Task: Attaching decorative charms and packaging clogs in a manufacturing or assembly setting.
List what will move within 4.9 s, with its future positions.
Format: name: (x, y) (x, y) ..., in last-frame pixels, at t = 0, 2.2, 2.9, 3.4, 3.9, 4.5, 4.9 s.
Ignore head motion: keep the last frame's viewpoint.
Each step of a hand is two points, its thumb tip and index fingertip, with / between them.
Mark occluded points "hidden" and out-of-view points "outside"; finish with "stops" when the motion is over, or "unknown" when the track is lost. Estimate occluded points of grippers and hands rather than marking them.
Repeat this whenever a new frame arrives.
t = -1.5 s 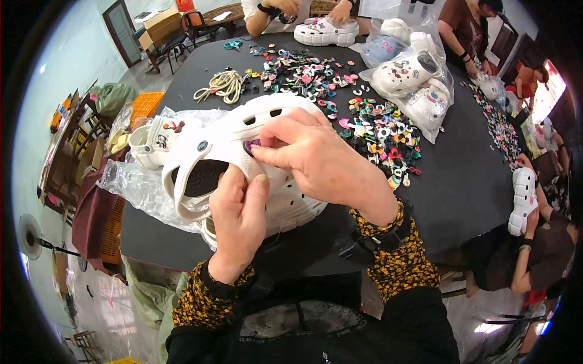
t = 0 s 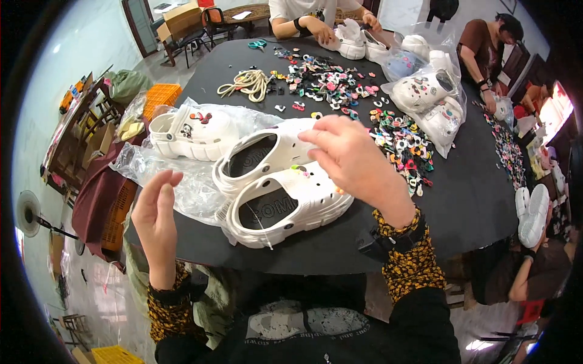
white clog with purple charm: (271, 152) (484, 148) stops
white clog with yellow and orange charms: (290, 205) (471, 172) stops
left hand: (166, 187)/(168, 171) (204, 205)/(202, 197) (205, 204)/(204, 194) (200, 205)/(203, 196) unknown
right hand: (313, 151)/(305, 136) (492, 147)/(490, 149) (299, 197)/(303, 191) (279, 203)/(281, 196) (286, 204)/(290, 199) (313, 203)/(305, 198) (317, 200)/(309, 196)

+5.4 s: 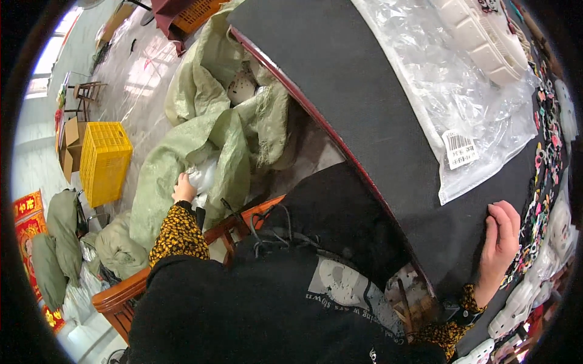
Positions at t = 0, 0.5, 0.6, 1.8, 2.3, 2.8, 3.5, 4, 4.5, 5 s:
green woven sack: (187, 173) (188, 170) (192, 170) hidden hidden hidden (274, 201) stops
clear plastic bag with shoe outline print: (204, 176) (202, 175) (205, 175) hidden hidden hidden (550, 210) (521, 158) (492, 128) (514, 150)
white clog with pink number 6 charm: hidden hidden hidden hidden hidden hidden (540, 245) (501, 163) (472, 147) (501, 186)
white clog with flower and red charms: hidden hidden hidden hidden hidden hidden hidden (550, 148) (520, 105) (551, 140)
left hand: (193, 186)/(187, 176) (192, 187)/(173, 174) (194, 186)/(177, 172) (152, 20)/(146, 20) unknown
right hand: (492, 218)/(493, 207) (494, 217)/(494, 208) (495, 218)/(495, 209) (468, 204)/(472, 201) (465, 198)/(469, 196) (480, 197)/(484, 194) (546, 261)/(554, 262) (531, 229)/(544, 222) (523, 176)/(533, 165) (543, 217)/(552, 205)

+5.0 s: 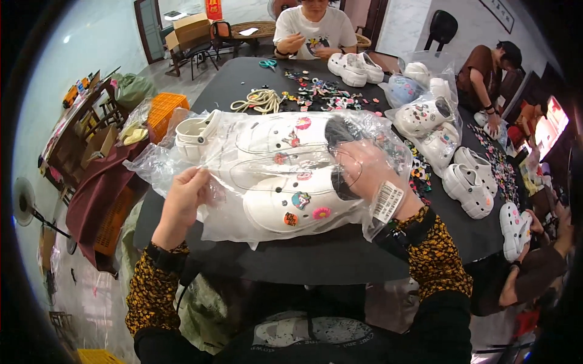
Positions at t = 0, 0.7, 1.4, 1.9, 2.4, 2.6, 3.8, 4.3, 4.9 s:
clear plastic bag with shoe outline print: (291, 177) (284, 179) (291, 205) (260, 200) (249, 196) (249, 196) (215, 207) (220, 141) (228, 183)
white clog with pink number 6 charm: (305, 200) (328, 211) (335, 246) (361, 198) (388, 184) (389, 186) (399, 185) stops
white clog with flower and red charms: (301, 138) (337, 149) (330, 171) (377, 143) (403, 145) (397, 146) (407, 152) stops
white clog with panda charm: (200, 135) (200, 135) (200, 135) (200, 135) (200, 135) (200, 135) (204, 125) (281, 34) (224, 145)
crinkled clear plastic bag with barcode: (164, 164) (164, 164) (164, 164) (164, 164) (164, 164) (164, 164) (164, 164) (212, 166) (170, 139)
left hand: (204, 168)/(211, 177) (186, 156)/(192, 167) (233, 165)/(235, 155) (182, 137)/(176, 145) (183, 130)/(173, 133) (174, 140)/(170, 130) (127, 205)/(131, 180) (159, 96)/(165, 76) (148, 114)/(149, 110)
right hand: (344, 169)/(337, 158) (384, 181)/(380, 175) (382, 205)/(376, 193) (404, 185)/(404, 178) (417, 173)/(422, 170) (427, 174)/(432, 166) (221, 124)/(219, 118) (301, 6)/(305, 5) (234, 140)/(223, 126)

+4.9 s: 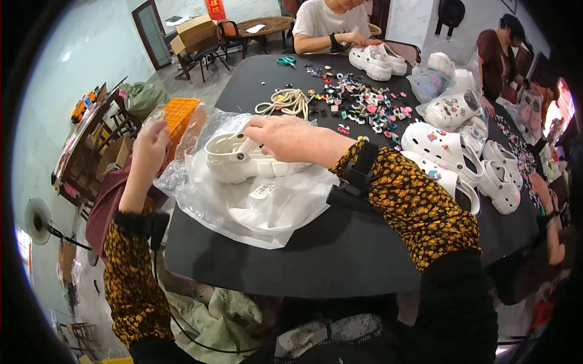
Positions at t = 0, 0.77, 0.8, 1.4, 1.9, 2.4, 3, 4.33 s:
white clog with pink number 6 charm: (442, 182) (442, 182) (442, 182) (431, 183) (396, 155) (326, 174) (331, 181) (331, 181)
white clog with flower and red charms: (442, 149) (442, 149) (442, 149) (443, 150) (448, 154) (363, 224) stops
white clog with panda charm: (255, 157) (255, 144) stops
green one-eyed monster charm: hidden hidden hidden hidden hidden hidden (438, 196) (418, 197)
left hand: (162, 129)/(162, 124) (413, 244)/(406, 233) (419, 236)/(409, 233) (440, 195)/(424, 201) (383, 182)/(383, 156) (308, 171)/(308, 149) (377, 241)/(368, 232) (373, 245)/(362, 235)
right hand: (265, 150)/(251, 135) (465, 143)/(464, 131) (464, 148)/(463, 136) (472, 171)/(466, 151) (449, 213)/(464, 186) (367, 283)/(365, 256) (445, 162)/(438, 156) (426, 191)/(423, 189)

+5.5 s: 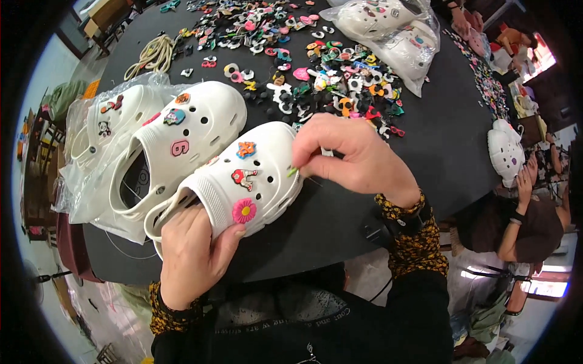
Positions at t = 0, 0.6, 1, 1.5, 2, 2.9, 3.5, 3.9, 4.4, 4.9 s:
green one-eyed monster charm: (292, 171) (269, 181) (269, 180) (270, 174) (276, 169) (270, 178) (266, 183) (261, 181) (272, 182) (271, 180)
left hand: (240, 229)/(223, 212) (242, 230)/(224, 214) (243, 230)/(225, 215) (243, 230)/(224, 216) (244, 229)/(224, 215) (242, 228)/(224, 214) (244, 234)/(229, 225) (245, 235)/(235, 225) (243, 228)/(226, 228) (176, 215)/(159, 198)
right hand: (308, 164)/(302, 159) (284, 178)/(280, 170) (288, 185)/(283, 176) (288, 176)/(286, 172) (289, 171)/(288, 167) (292, 192)/(281, 180) (298, 216)/(281, 191) (284, 218)/(277, 198) (311, 175)/(288, 176) (346, 84)/(339, 75)

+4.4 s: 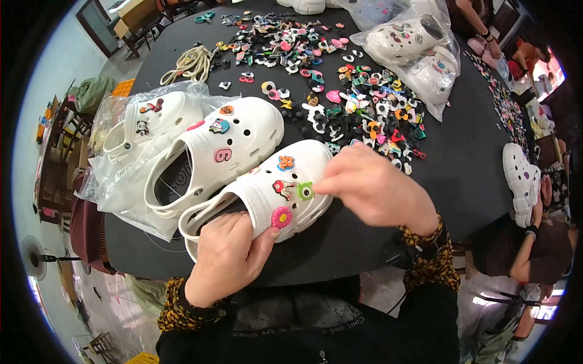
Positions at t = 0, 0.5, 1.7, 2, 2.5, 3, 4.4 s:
teal round charm: hidden hidden hidden hidden (340, 140) (340, 140) (352, 127)
left hand: (274, 231)/(258, 229) (213, 213)/(199, 195) (201, 195)/(195, 189) (202, 195)/(196, 190) (201, 195)/(197, 191) (202, 195)/(197, 192) (211, 194)/(203, 182)
right hand: (340, 187)/(320, 186) (373, 105)/(367, 97) (343, 145)/(334, 135) (341, 148)/(332, 137) (353, 127)/(348, 123) (349, 133)/(344, 127) (351, 125)/(351, 121)

